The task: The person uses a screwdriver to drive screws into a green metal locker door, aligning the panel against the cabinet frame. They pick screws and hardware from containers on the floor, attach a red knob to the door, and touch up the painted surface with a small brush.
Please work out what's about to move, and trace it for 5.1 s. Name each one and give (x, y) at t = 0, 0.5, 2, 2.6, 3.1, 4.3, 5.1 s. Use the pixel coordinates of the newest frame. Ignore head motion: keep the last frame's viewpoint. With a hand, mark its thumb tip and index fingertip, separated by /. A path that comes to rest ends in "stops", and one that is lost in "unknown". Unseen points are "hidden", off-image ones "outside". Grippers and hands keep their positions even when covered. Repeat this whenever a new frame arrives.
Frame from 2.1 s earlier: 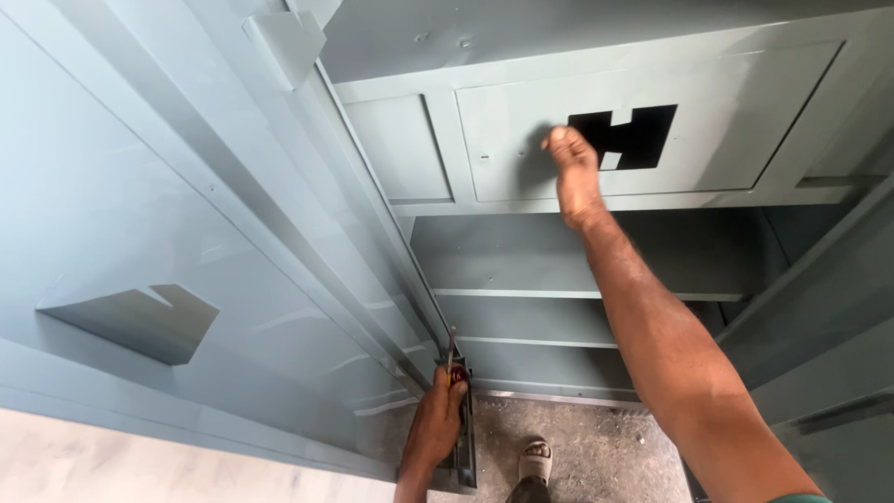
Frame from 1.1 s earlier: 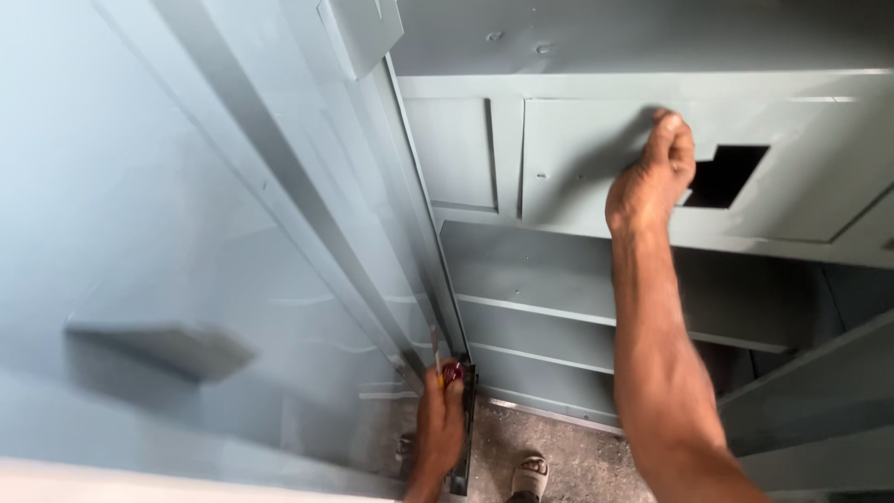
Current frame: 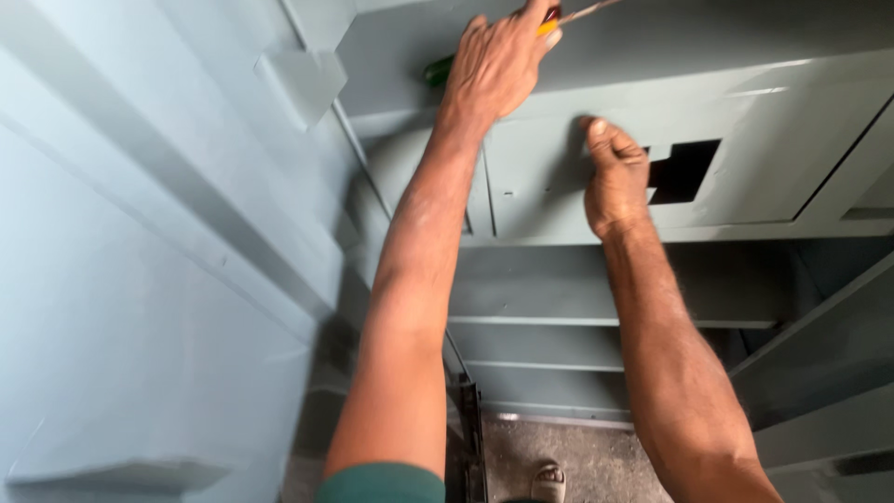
small grey-green metal locker door: (670, 156) (709, 219) outside outside outside outside outside
yellow screwdriver with green handle: (548, 27) (430, 67) (629, 199) (635, 134) stops
red knob: (553, 13) hidden hidden (863, 374) hidden outside hidden
left hand: (556, 13)/outside (542, 10)/(533, 23) (638, 195)/(633, 167) outside outside (871, 495)/outside outside
right hand: (598, 116)/(586, 116) (748, 223)/(726, 230) (666, 395)/(666, 385) outside outside outside outside

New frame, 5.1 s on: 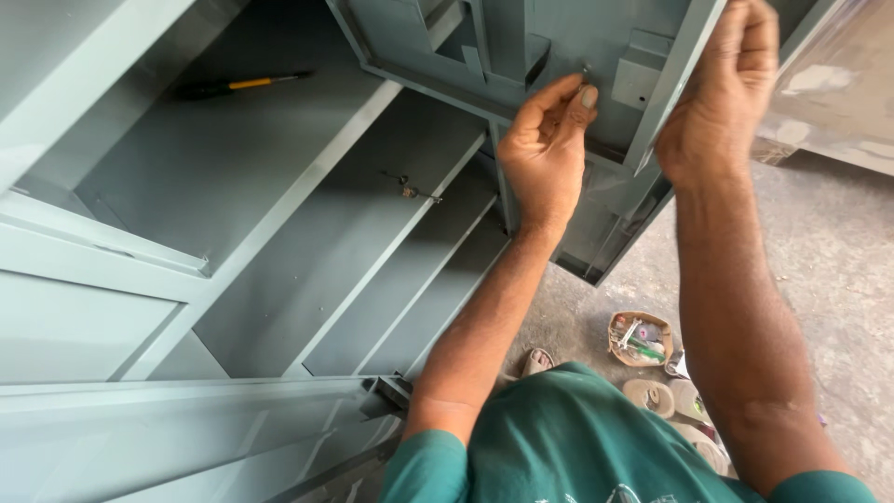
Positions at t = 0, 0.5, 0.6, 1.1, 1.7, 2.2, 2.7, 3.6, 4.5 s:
small grey-green metal locker door: (524, 49) (523, 45) (524, 46) (531, 43) (528, 43) (528, 53) (521, 69) (430, 81) (422, 125)
left hand: (590, 97)/(582, 81) (577, 103)/(574, 93) (578, 104)/(574, 94) (583, 98)/(579, 90) (563, 108)/(577, 85) (575, 116)/(573, 100) (553, 150)/(552, 113) (528, 244)/(504, 219) (505, 256)/(466, 190)
right hand: (735, 14)/(719, 16) (681, 48)/(677, 40) (685, 50)/(680, 42) (673, 53)/(680, 41) (658, 68)/(669, 49) (654, 73)/(663, 56) (646, 98)/(642, 89) (510, 112)/(502, 101) (495, 183)/(483, 139)

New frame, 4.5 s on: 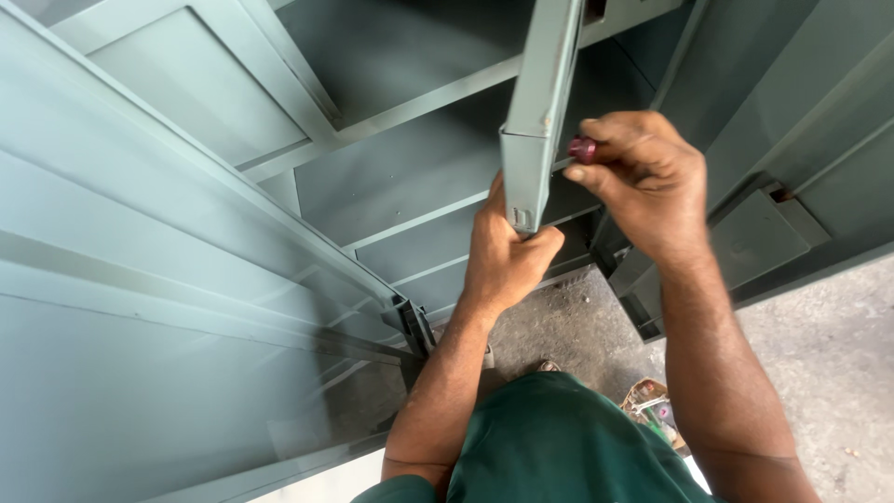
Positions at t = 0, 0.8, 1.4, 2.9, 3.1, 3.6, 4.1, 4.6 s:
small grey-green metal locker door: (542, 98) (548, 93) (548, 95) (434, 175) (444, 190) hidden hidden hidden
red knob: (583, 148) (590, 141) (593, 162) hidden (535, 333) (535, 333) hidden hidden
left hand: (547, 231)/(546, 165) (547, 234)/(546, 162) (549, 232)/(548, 164) (482, 255)/(444, 210) (487, 289)/(475, 282) (522, 391)/(524, 388) (532, 383)/(529, 382) (535, 360)/(530, 351)
right hand: (571, 171)/(580, 131) (570, 159)/(579, 138) (590, 118)/(587, 138) (627, 324)/(627, 327) (592, 353)/(589, 346) (563, 371)/(566, 365) (529, 336)/(529, 327) (542, 369)/(540, 360)

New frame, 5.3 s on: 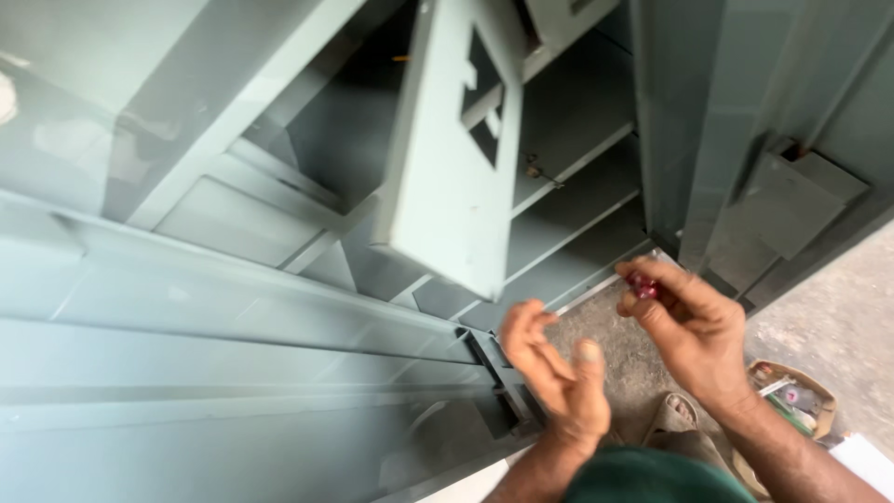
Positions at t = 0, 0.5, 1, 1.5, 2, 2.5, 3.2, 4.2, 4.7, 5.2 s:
small grey-green metal locker door: (454, 140) (454, 140) (464, 155) (458, 137) (469, 140) (469, 130) (473, 127) stops
red knob: (643, 286) (588, 250) (531, 210) (514, 207) (515, 205) (515, 187) (517, 169) (522, 162) (519, 165) (522, 171)
left hand: (604, 337)/(545, 289) (582, 289)/(563, 236) (499, 252)/(439, 230) (503, 227)/(495, 221) (516, 221)/(499, 211) (513, 219)/(501, 215) (523, 213)/(504, 190) (524, 211)/(510, 192) (521, 208)/(502, 188) (519, 211)/(513, 203)
right hand: (631, 305)/(629, 265) (604, 299)/(568, 251) (533, 227)/(523, 195) (516, 204)/(500, 182) (532, 220)/(511, 189) (519, 207)/(512, 172) (518, 188)/(513, 156) (524, 185)/(520, 151) (520, 185)/(515, 154) (530, 186)/(517, 158)

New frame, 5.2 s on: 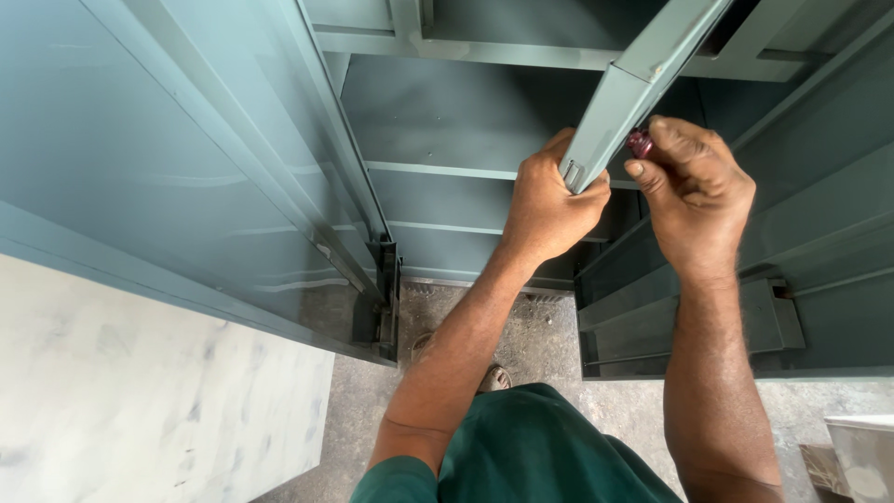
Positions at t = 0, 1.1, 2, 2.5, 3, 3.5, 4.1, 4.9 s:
small grey-green metal locker door: (644, 70) (734, 111) (815, 145) (774, 186) (774, 186) (774, 186) (760, 199) outside
yellow screwdriver with green handle: outside outside outside (625, 30) (660, 136) (591, 371) (665, 306) (717, 219)
small metal screw: hidden hidden hidden hidden (849, 183) (849, 183) (849, 183) (828, 227)
left hand: (602, 175)/(605, 165) (686, 241)/(689, 189) (757, 316)/(801, 281) (617, 227)/(638, 228) (566, 236)/(596, 216) (636, 299)/(625, 336) (846, 295)/(843, 311) outside
right hand: (633, 162)/(650, 129) (745, 153)/(716, 181) (770, 331)/(796, 321) (589, 23)/(609, 9) (604, 251)/(635, 221) (532, 381)/(571, 408) (565, 348)/(603, 374) (611, 300)/(648, 305)

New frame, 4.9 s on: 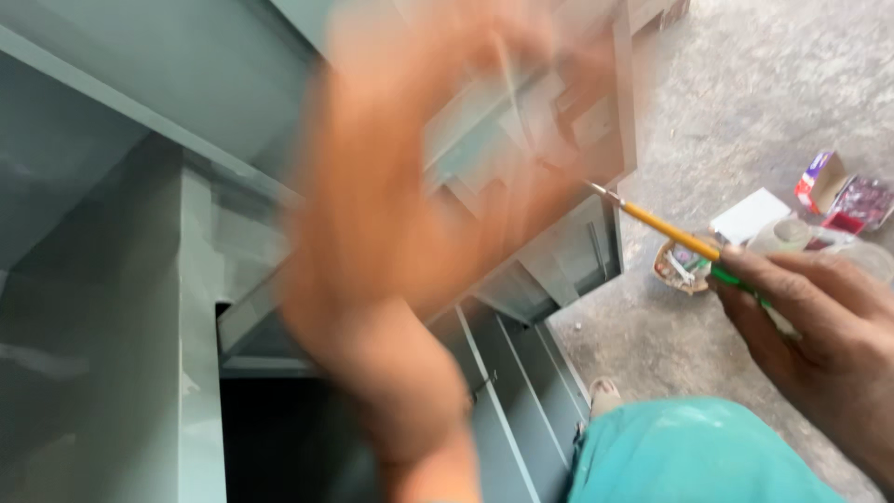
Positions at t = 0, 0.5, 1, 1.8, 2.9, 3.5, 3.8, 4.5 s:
small grey-green metal locker door: (468, 189) (458, 204) (449, 203) (453, 206) (462, 197) (495, 182) (503, 174) (489, 186)
yellow screwdriver with green handle: (670, 232) (683, 232) (651, 247) (685, 254) (666, 237) (630, 236) (616, 240) (620, 238)
small metal screw: (537, 155) (535, 157) (524, 157) (523, 158) (532, 153) (565, 136) (568, 132) (560, 140)
left hand: (502, 164)/(520, 123) (469, 101)/(469, 108) (459, 104)/(458, 110) (464, 103)/(463, 108) (475, 98)/(473, 101) (502, 79)/(499, 82) (509, 74)/(506, 76) (501, 85)/(496, 86)
right hand: (728, 291)/(729, 252) (730, 328)/(686, 272) (695, 344)/(665, 279) (710, 312)/(708, 264) (716, 290)/(705, 246) (730, 291)/(697, 244) (720, 293)/(700, 244) (703, 303)/(686, 247)

